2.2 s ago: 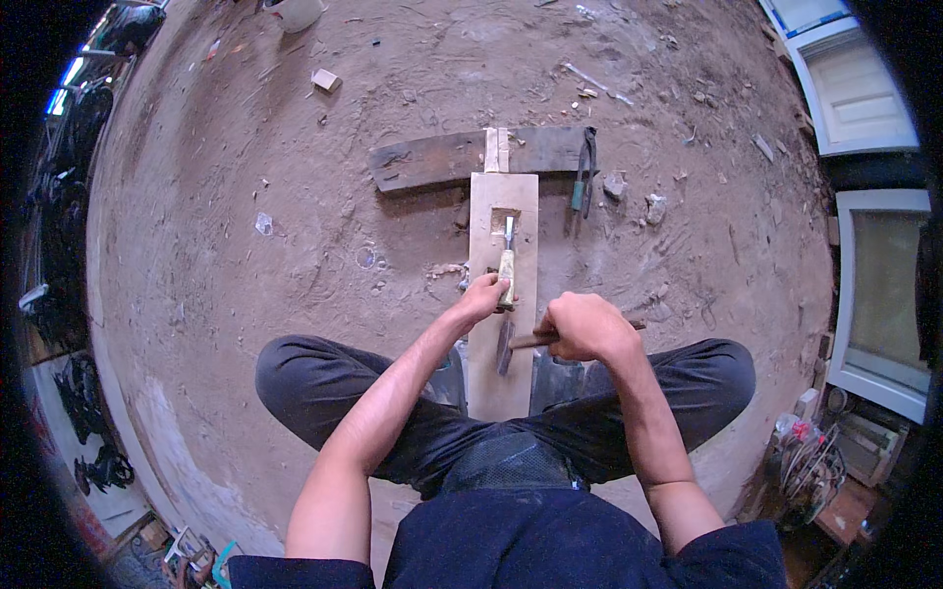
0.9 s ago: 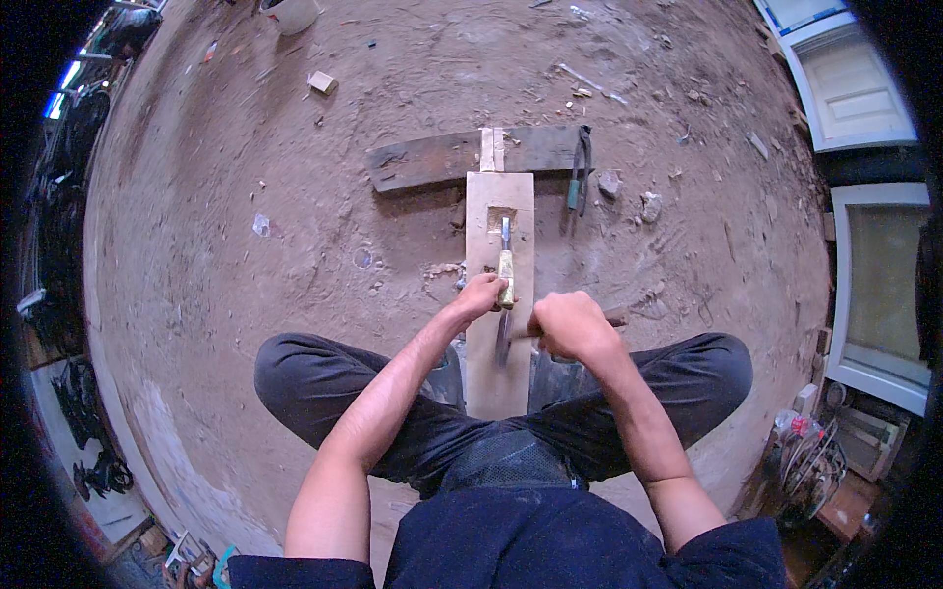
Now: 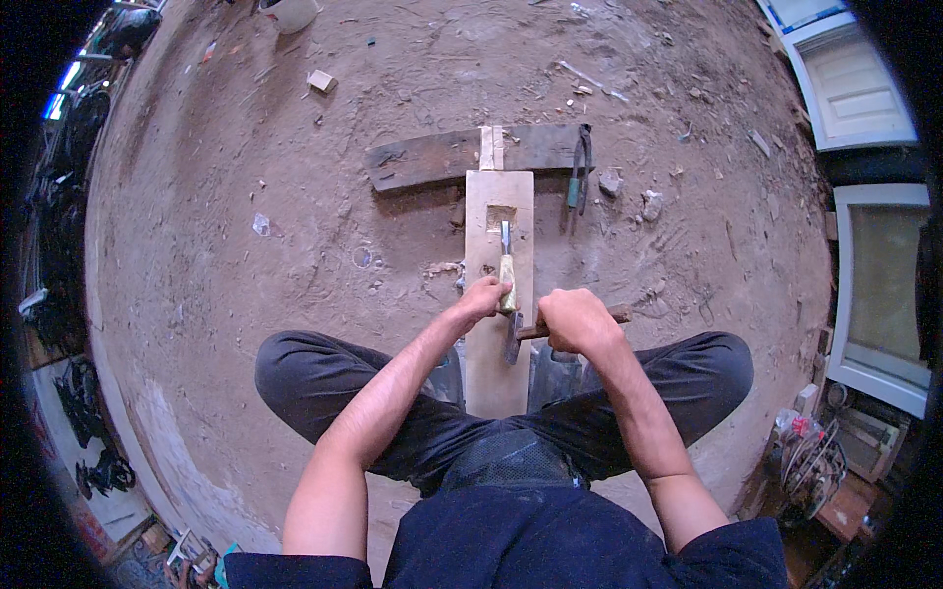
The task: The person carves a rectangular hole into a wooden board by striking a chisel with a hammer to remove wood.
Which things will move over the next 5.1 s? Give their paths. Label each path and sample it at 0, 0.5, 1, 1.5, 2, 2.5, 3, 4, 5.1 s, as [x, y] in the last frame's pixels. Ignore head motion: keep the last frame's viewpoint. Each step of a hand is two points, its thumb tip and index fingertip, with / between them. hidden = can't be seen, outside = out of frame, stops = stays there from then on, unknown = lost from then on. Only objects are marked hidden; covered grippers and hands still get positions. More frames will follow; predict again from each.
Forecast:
hammer with dark wooden handle: [545, 330] [540, 332] [544, 337] [536, 334] [542, 341] [548, 353] [551, 341] [544, 328] [540, 352]
right hand: [560, 332]/[558, 325] [556, 337]/[549, 328] [561, 340]/[554, 330] [551, 336]/[548, 333] [554, 337]/[552, 333] [563, 349]/[554, 345] [568, 337]/[558, 334] [551, 323]/[551, 322] [553, 348]/[548, 340]

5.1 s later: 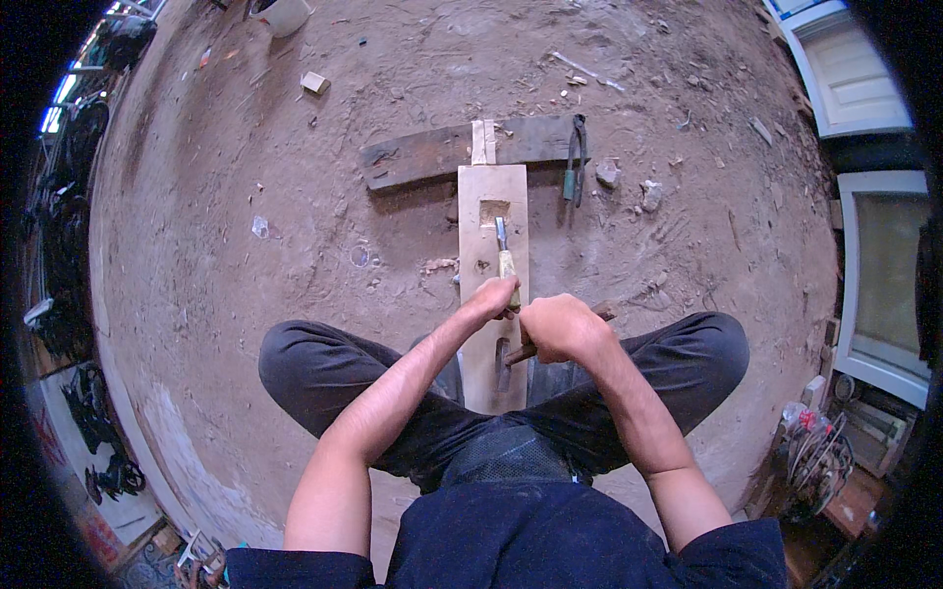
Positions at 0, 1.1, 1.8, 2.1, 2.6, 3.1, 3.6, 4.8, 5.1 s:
hammer with dark wooden handle: [535, 348] [539, 321] [539, 324] [532, 349] [539, 326] [535, 322] [530, 349] [533, 346] [532, 323]
left hand: [517, 282]/[516, 297] [519, 283]/[516, 297] [519, 279]/[517, 304] [521, 274]/[515, 293] [519, 271]/[512, 278] [517, 272]/[507, 281] [519, 271]/[513, 280] [524, 269]/[517, 283] [515, 269]/[506, 281]
right hand: [548, 344]/[543, 336] [548, 320]/[547, 317] [547, 323]/[548, 321] [546, 344]/[542, 341] [547, 326]/[547, 322] [546, 324]/[542, 321] [545, 345]/[542, 341] [546, 340]/[544, 337] [542, 328]/[542, 326]

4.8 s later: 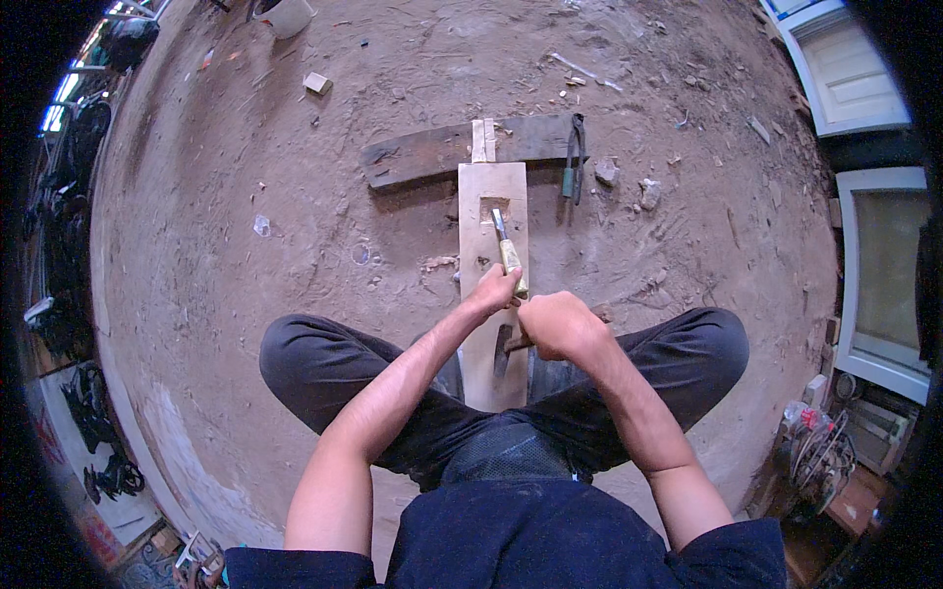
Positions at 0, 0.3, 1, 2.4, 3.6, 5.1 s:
chisel with pale yellow handle: [507, 252] [504, 251] [507, 256] [508, 250] [501, 208] [504, 226]
hammer with dark wooden handle: [532, 340] [531, 317] [529, 319] [532, 311] [566, 205] [542, 242]
left hand: [523, 265]/[516, 280] [514, 266]/[506, 278] [514, 274]/[511, 288] [517, 272]/[515, 285] [488, 199]/[508, 196] [495, 203]/[513, 202]
right hand: [545, 334]/[543, 331] [541, 322]/[541, 320] [536, 317]/[537, 315] [545, 311]/[543, 306] [555, 202]/[566, 216] [509, 224]/[519, 222]

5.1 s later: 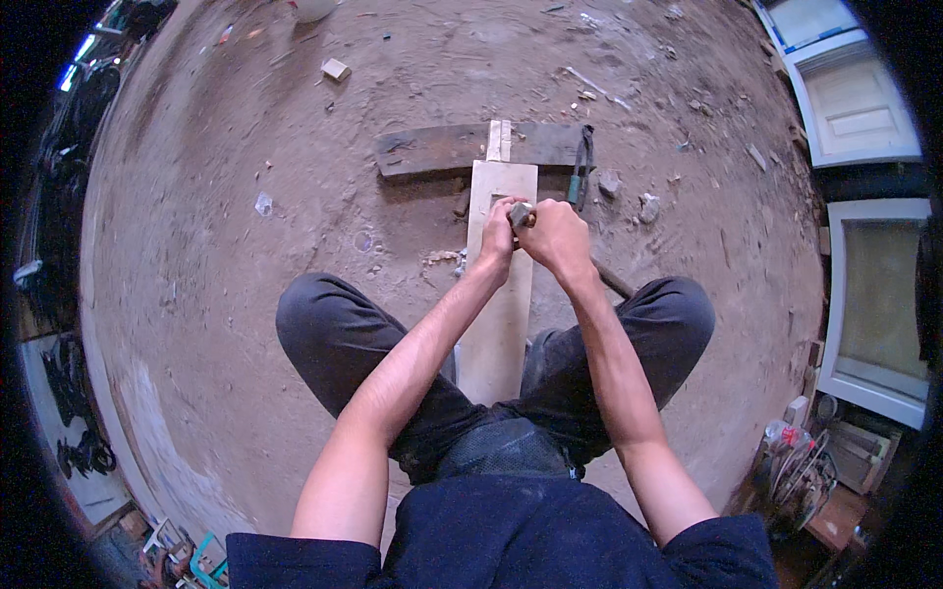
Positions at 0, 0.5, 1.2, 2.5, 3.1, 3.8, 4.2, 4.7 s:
chisel with pale yellow handle: [514, 224] [511, 228] hidden [515, 211] [523, 205] [521, 210] [520, 207] [519, 201]
hammer with dark wooden handle: [553, 240] [551, 239] [554, 228] [561, 219] [559, 229] [567, 227] [549, 216] [555, 216]
right hand: [523, 220]/[532, 219] [518, 224]/[526, 217] [525, 221]/[531, 214] [523, 180]/[540, 207] [591, 174]/[555, 179] [529, 181]/[543, 190] [521, 176]/[517, 170] [589, 157]/[539, 174]

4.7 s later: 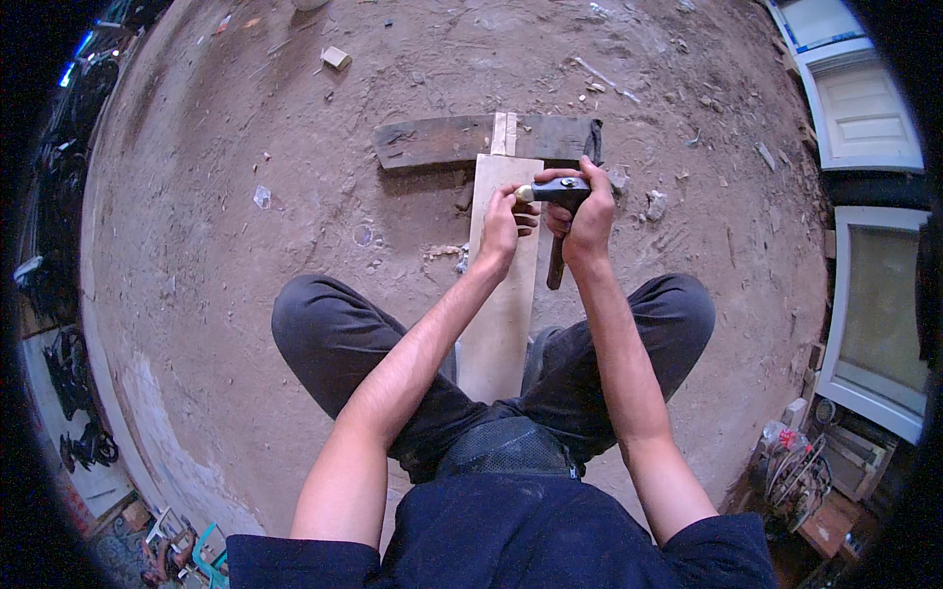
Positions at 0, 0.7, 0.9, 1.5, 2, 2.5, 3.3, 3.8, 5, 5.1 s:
chisel with pale yellow handle: [523, 197] [509, 186] [507, 186] [518, 187] [522, 185] [520, 189] [527, 189] [524, 182] stops
hammer with dark wooden handle: [561, 218] [560, 253] [545, 289] [524, 315] [523, 312] [522, 316] [517, 309] [583, 282] [591, 165] [580, 182]
left hand: [508, 193]/[523, 189] [489, 176]/[519, 189] [485, 177]/[515, 190] [497, 177]/[523, 188] [502, 175]/[522, 181] [504, 180]/[523, 187] [510, 178]/[533, 184] [503, 170]/[526, 179] [528, 191]/[519, 171] [528, 194]/[518, 173]
right hand: [598, 157]/[546, 174] [542, 219]/[550, 211] [531, 276]/[534, 274] [528, 332]/[515, 316] [525, 316]/[523, 317] [512, 324]/[510, 326] [512, 317]/[512, 320] [635, 287]/[628, 268] [590, 182]/[603, 183] [580, 193]/[596, 189]

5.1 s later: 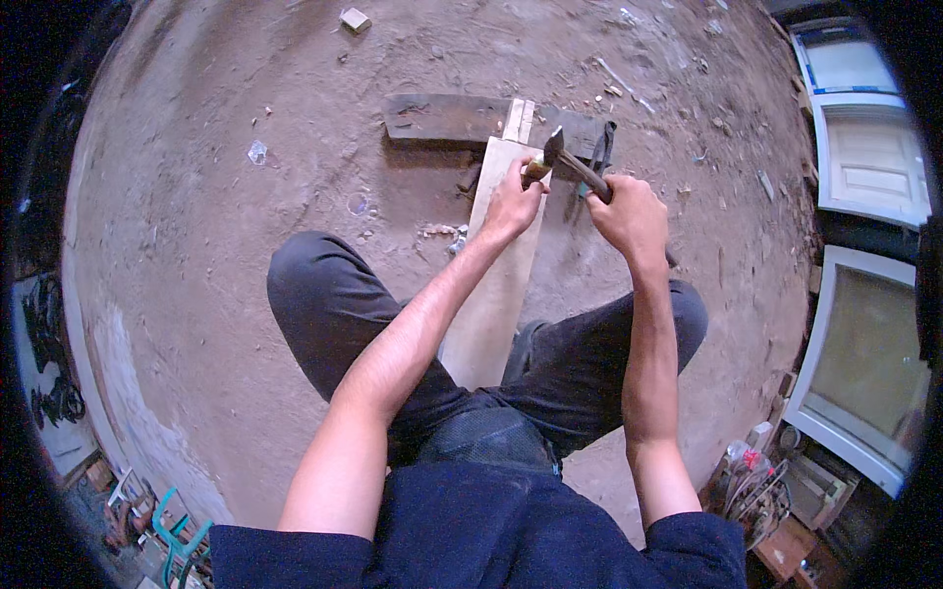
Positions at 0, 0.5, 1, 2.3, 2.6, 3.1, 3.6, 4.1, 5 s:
hammer with dark wooden handle: [594, 181] [588, 182] [595, 176] [594, 184] [595, 171] [598, 166] [585, 179] [582, 182] [574, 182]
right hand: [594, 191]/[608, 190] [591, 193]/[598, 193] [597, 182]/[606, 184] [597, 191]/[599, 182] [597, 179]/[597, 172] [590, 178]/[593, 174] [584, 188]/[585, 178] [575, 183]/[581, 178] [570, 190]/[575, 185]

